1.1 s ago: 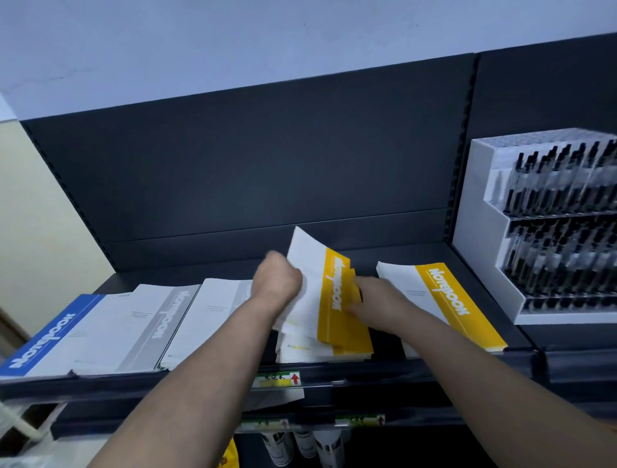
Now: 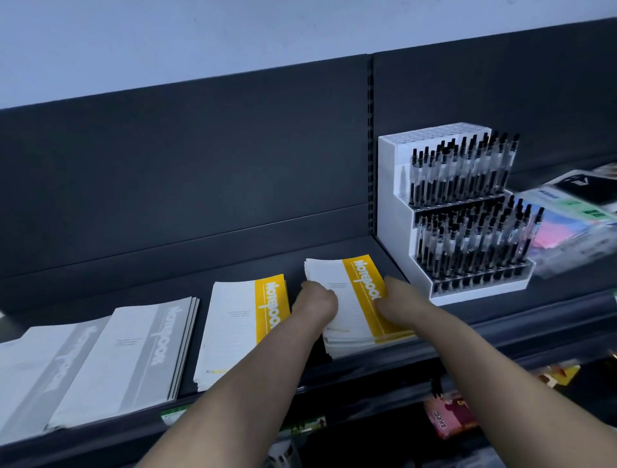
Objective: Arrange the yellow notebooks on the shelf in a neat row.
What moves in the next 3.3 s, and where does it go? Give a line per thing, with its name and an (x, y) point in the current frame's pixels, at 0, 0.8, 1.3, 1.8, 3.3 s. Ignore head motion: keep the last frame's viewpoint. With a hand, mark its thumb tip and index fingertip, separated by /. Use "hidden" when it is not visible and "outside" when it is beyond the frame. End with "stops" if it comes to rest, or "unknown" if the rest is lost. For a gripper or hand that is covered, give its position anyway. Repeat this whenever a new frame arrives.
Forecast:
stack of yellow-and-white notebooks: (243, 323) (243, 323) (257, 331) (237, 332) (221, 336)
stack of yellow-and-white notebooks: (353, 301) (352, 299) (348, 300) (365, 291) (365, 291)
stack of grey-and-white notebooks: (43, 376) (43, 376) (43, 376) (43, 376) (59, 371)
left hand: (326, 292)/(314, 289) (346, 334)/(347, 307) (247, 291)/(247, 277) (217, 339)/(216, 332) (9, 376)/(16, 360)
right hand: (379, 297)/(382, 294) (367, 314)/(377, 296) (325, 295)/(321, 273) (278, 337)/(272, 332) (90, 363)/(101, 353)

